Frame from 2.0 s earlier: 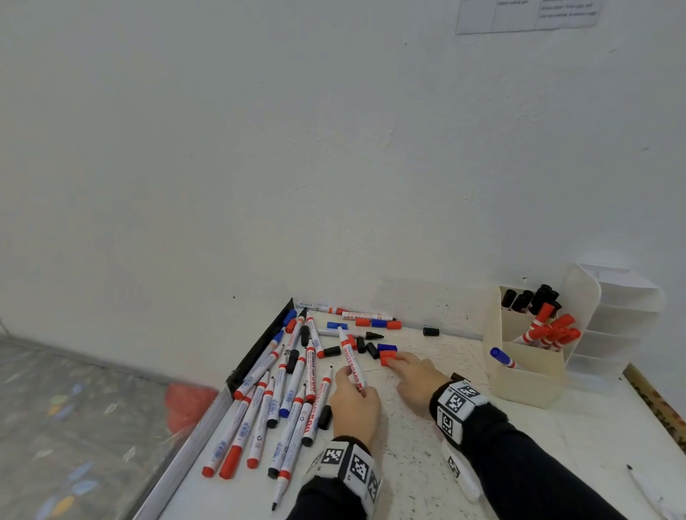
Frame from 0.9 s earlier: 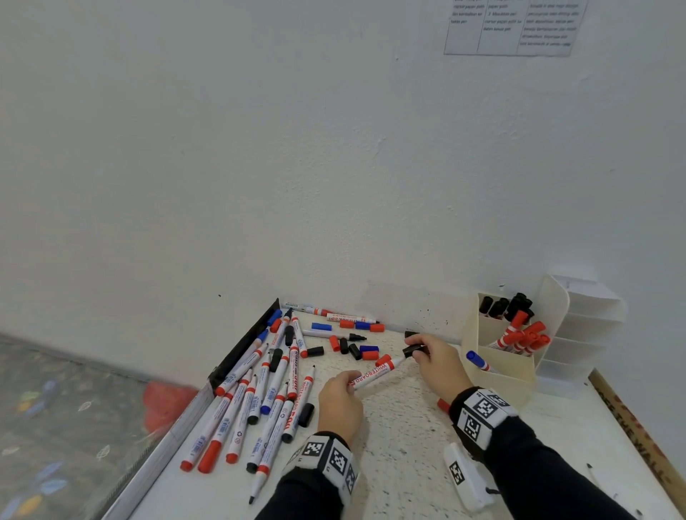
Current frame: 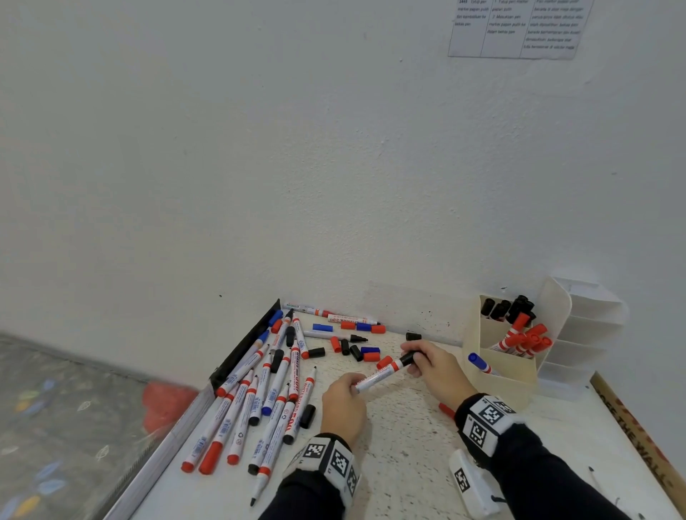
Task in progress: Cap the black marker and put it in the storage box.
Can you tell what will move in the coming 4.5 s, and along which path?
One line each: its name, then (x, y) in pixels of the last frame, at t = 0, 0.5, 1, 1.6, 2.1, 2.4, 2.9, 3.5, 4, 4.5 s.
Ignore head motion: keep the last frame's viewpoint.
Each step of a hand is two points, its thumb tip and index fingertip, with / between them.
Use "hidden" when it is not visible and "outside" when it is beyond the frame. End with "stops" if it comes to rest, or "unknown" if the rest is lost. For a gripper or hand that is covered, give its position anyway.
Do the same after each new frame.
black whiteboard marker: (379, 375) (392, 375) (386, 364) (522, 314) (511, 308) hidden hidden hidden hidden hidden
black marker cap: (408, 358) (403, 358) (414, 331) (551, 288) (529, 289) hidden hidden hidden hidden hidden
black whiteboard marker: (300, 406) (300, 406) (300, 406) (327, 378) (332, 375) (332, 371) (340, 359) (364, 369) (379, 371) (387, 379)
black marker cap: (308, 416) (308, 416) (308, 416) (308, 416) (308, 416) (308, 416) (308, 416) (402, 353) (408, 355) (413, 361)
left hand: (353, 380)/(363, 369) (383, 371)/(388, 403) (347, 388)/(336, 366) (341, 406)/(334, 380) (344, 396)/(340, 383) (348, 398)/(337, 381) (333, 377)/(326, 355) (352, 374)/(352, 358) (359, 375)/(362, 360) (385, 384)/(388, 374)
right hand: (415, 352)/(402, 350) (399, 335)/(406, 360) (404, 318)/(409, 337) (546, 284)/(543, 279) (531, 287)/(528, 281) (501, 313)/(500, 303) (357, 405)/(357, 389) (404, 357)/(402, 348) (416, 359)/(403, 350) (409, 338)/(418, 366)

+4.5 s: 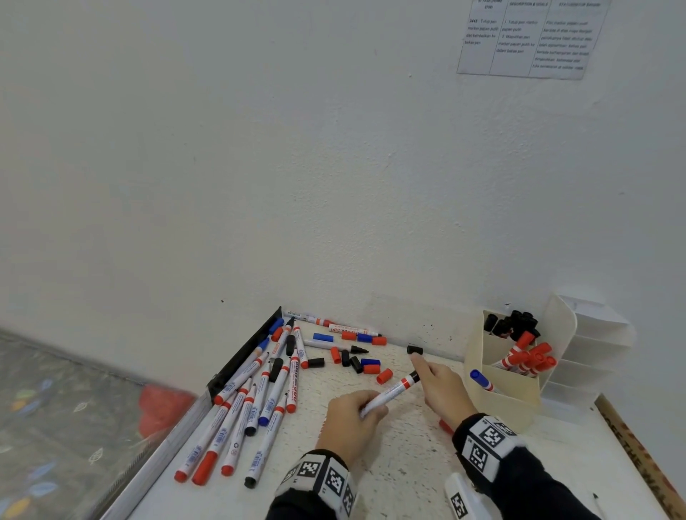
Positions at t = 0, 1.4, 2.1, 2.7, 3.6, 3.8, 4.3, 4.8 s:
black whiteboard marker: (388, 396) (527, 311) hidden hidden hidden hidden hidden hidden
black marker cap: (415, 376) (556, 304) hidden hidden hidden hidden hidden hidden
black whiteboard marker: hidden (381, 437) (383, 408) (347, 391) (339, 386) (340, 385) (336, 383) (349, 386)
black marker cap: (356, 363) (356, 363) (356, 363) (356, 363) hidden hidden (360, 367) (375, 369)
left hand: (385, 399)/(389, 388) (344, 388)/(338, 380) (379, 413)/(377, 403) (357, 394)/(346, 396) (355, 395)/(346, 398) (355, 397)/(347, 398) (355, 397)/(347, 399) (355, 398)/(352, 382)
right hand: (411, 352)/(419, 382) (548, 304)/(544, 294) (501, 326)/(499, 312) (369, 359)/(358, 347) (366, 369)/(356, 348) (360, 368)/(354, 348) (369, 361)/(356, 358) (376, 371)/(374, 359)

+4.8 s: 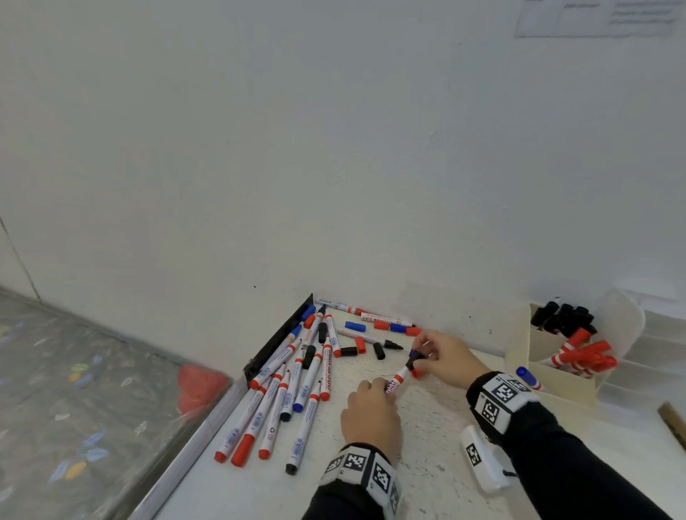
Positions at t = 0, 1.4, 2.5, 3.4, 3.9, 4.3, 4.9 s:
black whiteboard marker: (396, 381) (503, 318) hidden hidden hidden hidden hidden
black marker cap: (413, 361) (539, 283) (554, 308) hidden hidden hidden hidden
black whiteboard marker: (303, 430) (303, 430) (337, 365) (360, 371) (341, 375) (348, 375) (352, 376)
long red marker cap: (500, 430) (500, 430) (500, 430) (500, 430) (484, 408) (471, 388) (466, 392)
left hand: (392, 389)/(388, 372) (420, 390)/(420, 369) (361, 407)/(358, 377) (359, 374)/(346, 358) (346, 377)/(339, 362) (349, 380)/(344, 365) (348, 377)/(348, 363)
right hand: (413, 363)/(412, 351) (523, 282)/(515, 282) (553, 313)/(554, 307) (518, 321)/(505, 309) (475, 420)/(469, 399) (469, 392)/(455, 383) (382, 367)/(377, 351)

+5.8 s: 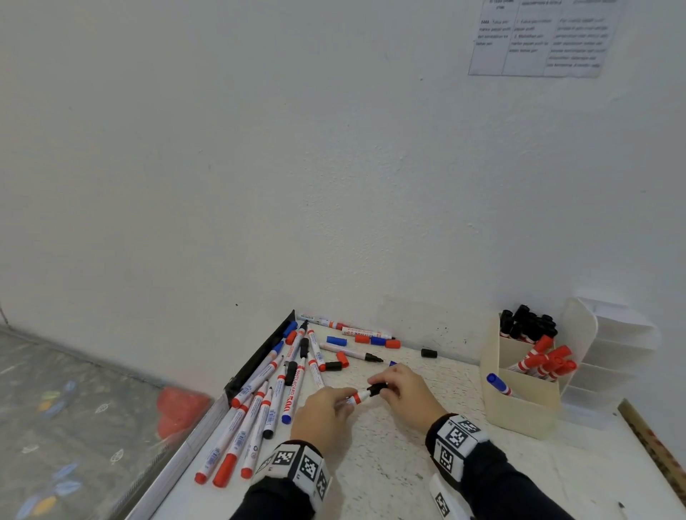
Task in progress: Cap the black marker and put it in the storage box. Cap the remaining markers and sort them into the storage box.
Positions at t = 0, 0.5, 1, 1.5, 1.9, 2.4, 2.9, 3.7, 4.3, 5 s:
black whiteboard marker: (357, 398) (363, 400) (369, 380) (529, 313) (515, 319) (508, 329) hidden hidden hidden hidden
black marker cap: (377, 388) (377, 390) (395, 361) (568, 286) (532, 295) (514, 313) hidden hidden hidden hidden
red whiteboard marker: (316, 374) (316, 374) (316, 374) (318, 387) (324, 387) (339, 395) (341, 393) (354, 383) (363, 395) (353, 400)
blue whiteboard marker: hidden hidden hidden hidden hidden hidden hidden outside outside (539, 481)
left hand: (352, 397)/(356, 381) (368, 399)/(369, 416) (350, 378)/(363, 385) (341, 407)/(335, 404) (332, 406)/(324, 381) (346, 405)/(334, 374) (343, 403)/(335, 369) (345, 396)/(348, 379) (352, 404)/(354, 396) (356, 406)/(351, 386)
right hand: (380, 387)/(365, 378) (370, 364)/(381, 394) (390, 349)/(390, 359) (566, 291)/(555, 281) (534, 295)/(525, 291) (510, 313)/(510, 314) (503, 331)/(508, 311) (594, 398)/(585, 403) outside/(613, 518) (547, 477)/(526, 448)

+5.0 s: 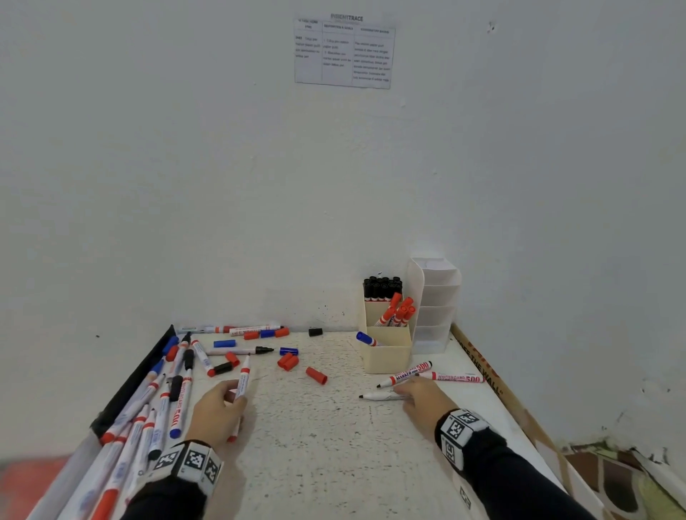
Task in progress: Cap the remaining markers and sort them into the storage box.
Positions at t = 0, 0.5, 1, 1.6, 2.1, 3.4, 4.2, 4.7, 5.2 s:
red whiteboard marker: (241, 390) (241, 395) (235, 389) (239, 378) (276, 381) (373, 381) (388, 308) (376, 311) (364, 313)
red marker cap: (285, 360) (285, 360) (285, 360) (299, 352) hidden (382, 368) (400, 289) (383, 297) (366, 304)
blue whiteboard marker: (384, 396) (371, 392) (394, 415) (394, 415) (394, 415) (394, 415) (325, 372) (235, 370) (243, 379)
left hand: (245, 395)/(240, 380) (244, 392)/(235, 383) (238, 391)/(231, 379) (237, 388)/(236, 376) (272, 389)/(276, 377) (376, 378)/(377, 401) (311, 350)/(316, 355) (242, 382)/(235, 363) (249, 389)/(247, 374)
right hand: (404, 397)/(391, 381) (389, 394)/(377, 377) (293, 375)/(285, 353) (290, 352)/(292, 351) (345, 369)/(343, 369) (373, 350)/(384, 371) (398, 291)/(397, 286) (328, 296)/(321, 295) (286, 363)/(284, 355)

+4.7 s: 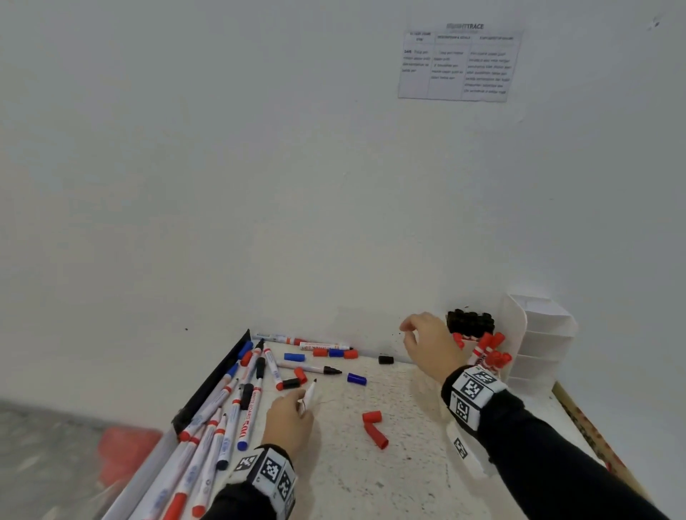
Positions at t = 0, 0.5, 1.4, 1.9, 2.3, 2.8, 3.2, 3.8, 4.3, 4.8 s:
red whiteboard marker: (465, 355) (449, 355) (449, 355) (449, 355) hidden hidden hidden hidden hidden hidden
red marker cap: (476, 340) (454, 346) (454, 346) (454, 346) hidden hidden hidden hidden hidden hidden
blue whiteboard marker: (308, 398) (313, 408) (330, 403) (331, 397) (434, 342) (470, 364) (468, 371) (466, 381) (465, 388) (465, 388)
blue marker cap: (357, 380) (355, 380) (345, 389) (352, 377) (459, 313) (479, 335) (474, 348) (466, 366) (460, 380) (460, 380)
blue whiteboard marker: (251, 414) (251, 414) (251, 414) (251, 414) (256, 397) (257, 406) (277, 387) (292, 385) (295, 387) (298, 388)
blue marker cap: (336, 353) (336, 353) (336, 353) (336, 353) (336, 353) (336, 353) (336, 353) (336, 353) (334, 353) (329, 369)
left hand: (310, 408)/(305, 384) (315, 416)/(315, 398) (340, 402)/(338, 403) (309, 384)/(318, 391) (294, 412)/(277, 397) (282, 424)/(262, 403) (289, 404)/(268, 381) (291, 394)/(286, 388) (295, 394)/(291, 389) (296, 397)/(292, 388)
right hand: (409, 329)/(400, 326) (354, 392)/(352, 382) (340, 364)/(351, 389) (347, 356)/(355, 379) (462, 301)/(456, 305) (475, 335)/(466, 331) (429, 384)/(421, 378) (388, 345)/(381, 344) (337, 359)/(335, 341) (327, 368)/(330, 361)

